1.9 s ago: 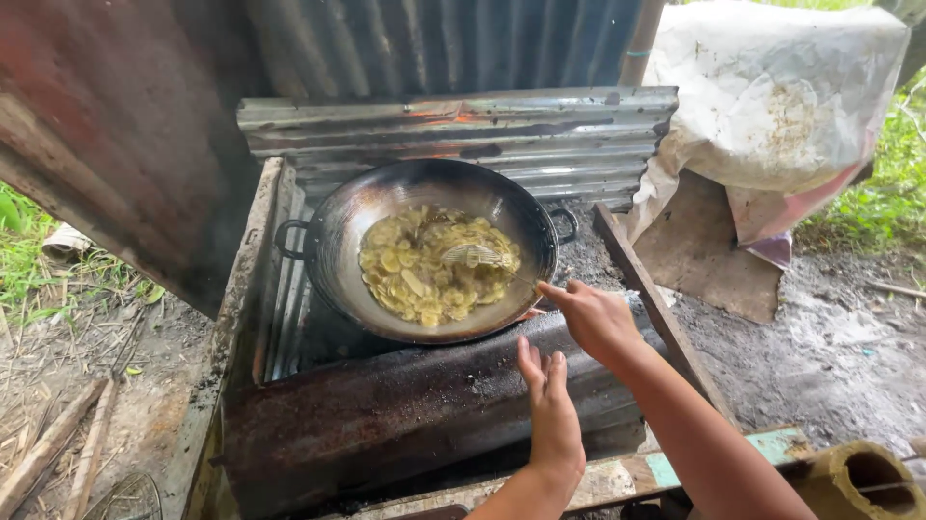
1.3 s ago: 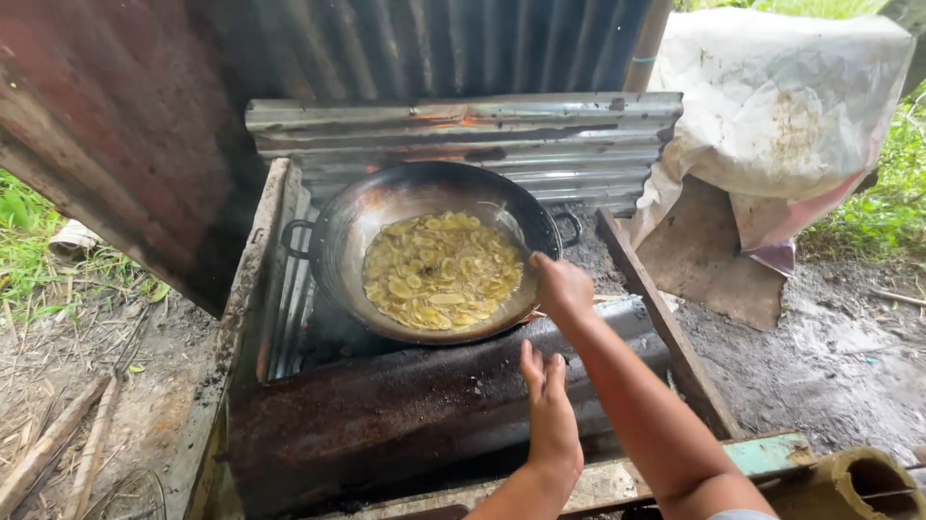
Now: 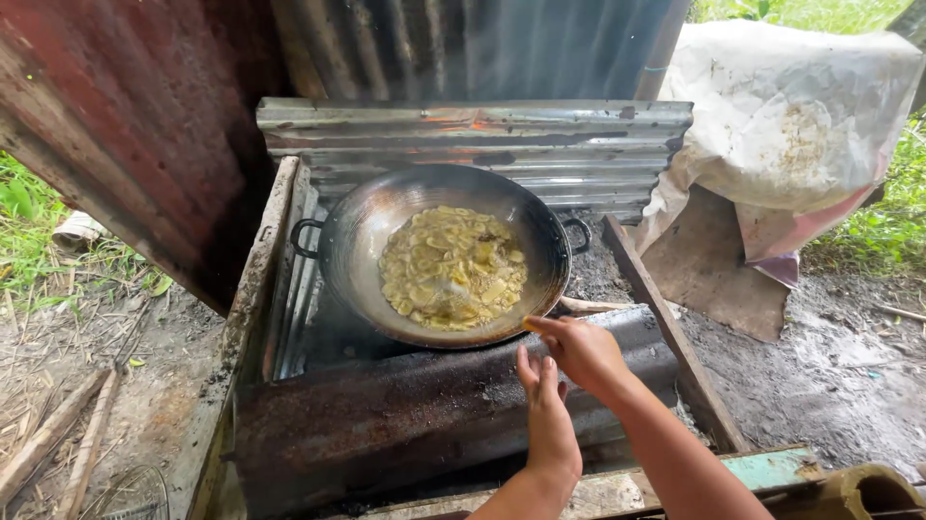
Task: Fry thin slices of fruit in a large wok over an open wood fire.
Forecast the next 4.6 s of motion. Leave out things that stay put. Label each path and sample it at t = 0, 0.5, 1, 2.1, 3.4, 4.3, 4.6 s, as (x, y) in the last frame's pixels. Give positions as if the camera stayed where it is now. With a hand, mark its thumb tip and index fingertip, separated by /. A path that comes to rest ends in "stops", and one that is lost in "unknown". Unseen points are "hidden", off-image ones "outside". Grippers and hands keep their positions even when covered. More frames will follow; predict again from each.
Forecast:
wire skimmer with yellow handle: (489, 308) (461, 292) (456, 272) (500, 302) (478, 300) (436, 260) (433, 277)
left hand: (544, 358)/(522, 345) (537, 365)/(510, 352) (525, 362)/(499, 353) (547, 369)/(519, 354) (544, 379)/(520, 364) (481, 410)/(460, 388) (491, 403)/(470, 384)
right hand: (546, 337)/(530, 315) (497, 314)/(487, 295) (501, 309)/(493, 291) (560, 323)/(541, 305) (527, 332)/(516, 312) (463, 306)/(458, 289) (457, 301)/(451, 286)

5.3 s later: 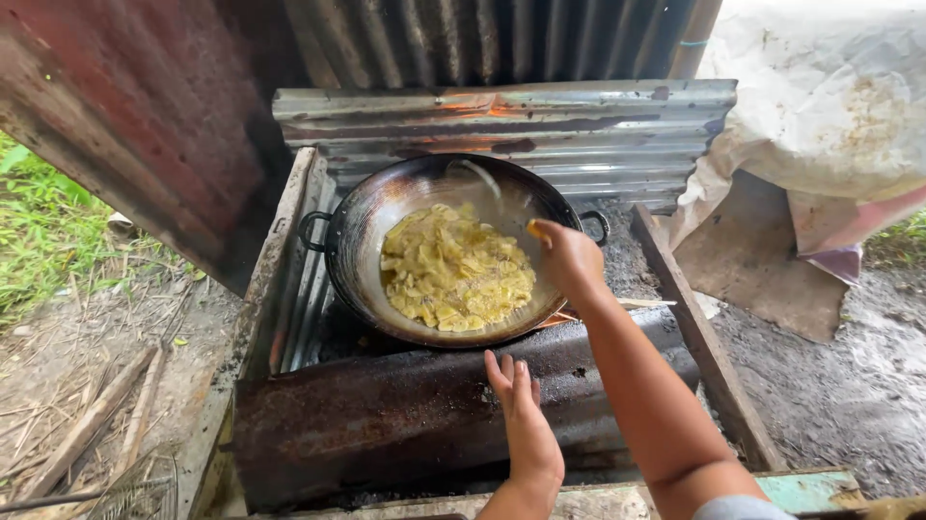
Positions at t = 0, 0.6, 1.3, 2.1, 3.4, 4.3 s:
wire skimmer with yellow handle: (503, 207) (530, 222) (483, 234) (527, 288) (519, 292) (436, 313)
left hand: (515, 367)/(488, 352) (519, 358)/(495, 338) (522, 348)/(510, 326) (583, 365)/(567, 344) (550, 381)/(541, 357) (497, 398)/(495, 367)
right hand: (541, 240)/(533, 226) (560, 257)/(555, 241) (522, 264)/(515, 248) (598, 313)/(570, 295) (582, 320)/(560, 301) (502, 347)/(487, 323)

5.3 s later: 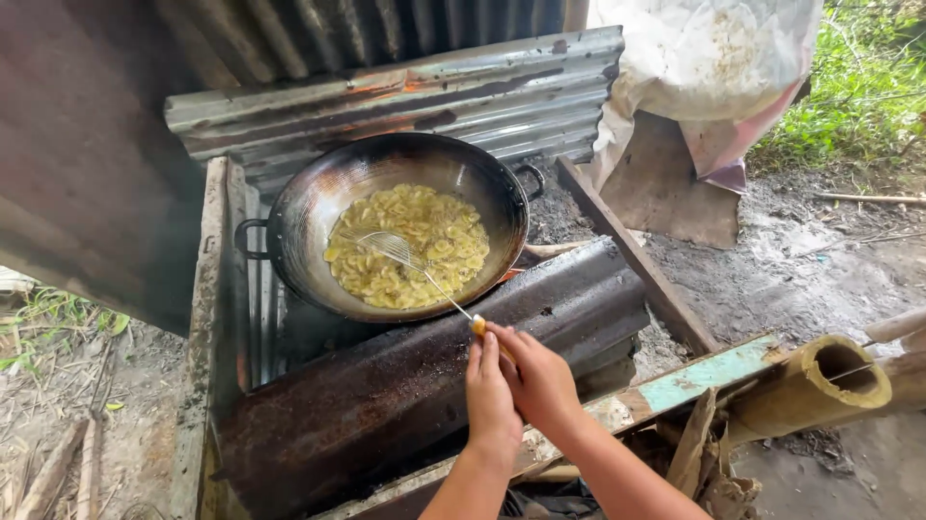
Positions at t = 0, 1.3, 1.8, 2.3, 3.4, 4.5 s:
wire skimmer with yellow handle: (425, 274) (418, 294) (421, 298) (427, 317) (423, 298) (453, 165)
left hand: (487, 337)/(488, 321) (455, 380)/(465, 356) (455, 391)/(465, 368) (469, 407)/(478, 383) (519, 362)/(500, 332) (556, 285)/(515, 273)

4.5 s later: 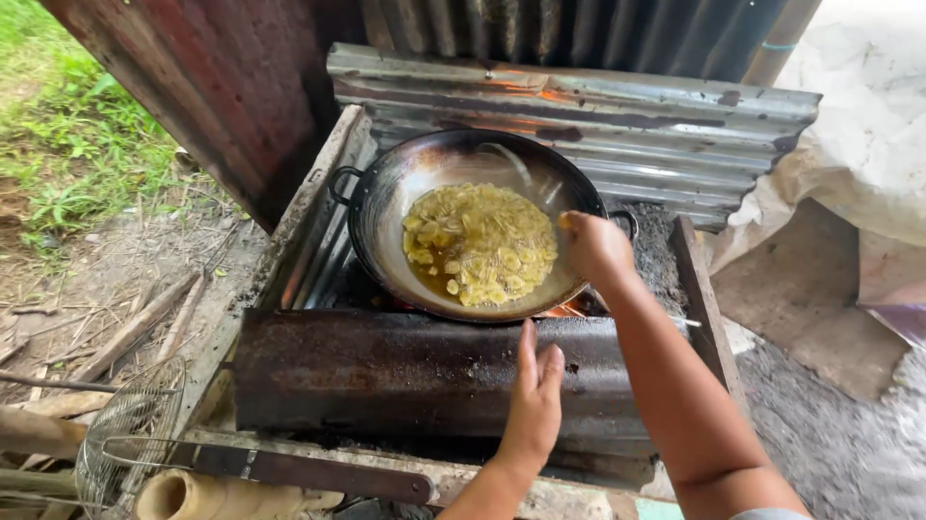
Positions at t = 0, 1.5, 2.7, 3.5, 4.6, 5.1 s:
wire skimmer with yellow handle: (530, 191) (543, 202) (530, 247) (540, 269) (508, 270) (515, 229)
left hand: (557, 354)/(529, 322) (583, 376)/(560, 342) (597, 381)/(573, 347) (605, 391)/(582, 354) (555, 348)/(534, 326) (549, 341)/(526, 320)
right hand: (570, 237)/(562, 223) (561, 234)/(559, 224) (585, 281)/(573, 259) (604, 315)/(582, 289) (556, 309)/(543, 283) (555, 248)/(548, 234)

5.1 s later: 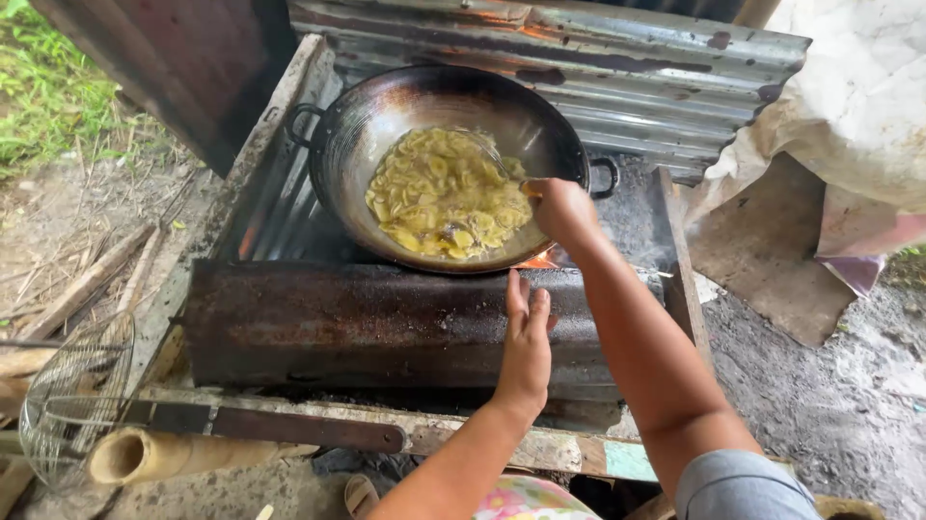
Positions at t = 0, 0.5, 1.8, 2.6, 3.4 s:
wire skimmer with yellow handle: (502, 173) (515, 162) (484, 219) (438, 280) (399, 265)
left hand: (539, 291)/(513, 269) (538, 291)/(515, 267) (485, 330)/(487, 304) (445, 385)/(464, 376) (391, 374)/(408, 359)
right hand: (543, 194)/(537, 178) (530, 185)/(521, 174) (525, 292)/(523, 262) (435, 426)/(455, 386) outside

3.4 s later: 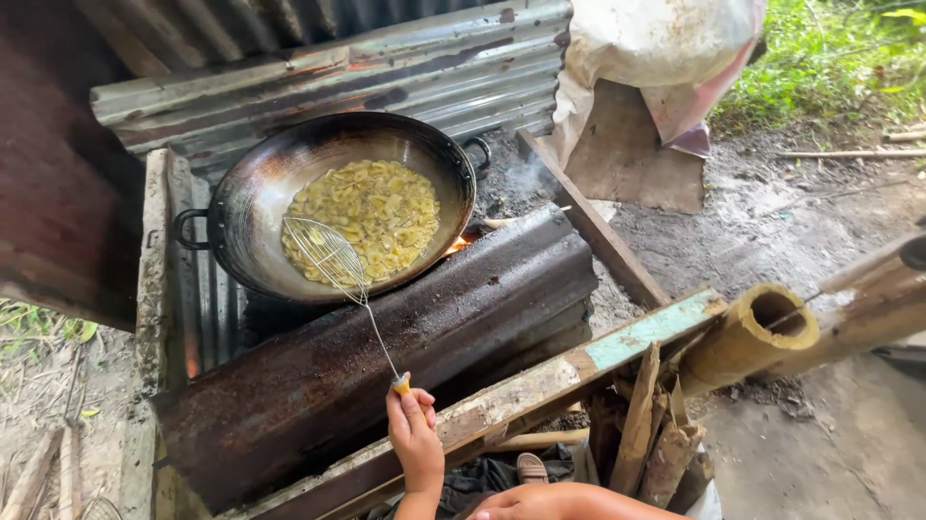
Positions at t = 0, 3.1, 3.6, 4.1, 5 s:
wire skimmer with yellow handle: (363, 300) hidden hidden (324, 386) (367, 341)
right hand: (481, 514)/outside (533, 230)/(537, 223) (558, 281)/(555, 284) (555, 270)/(548, 277) (591, 241)/(591, 237)

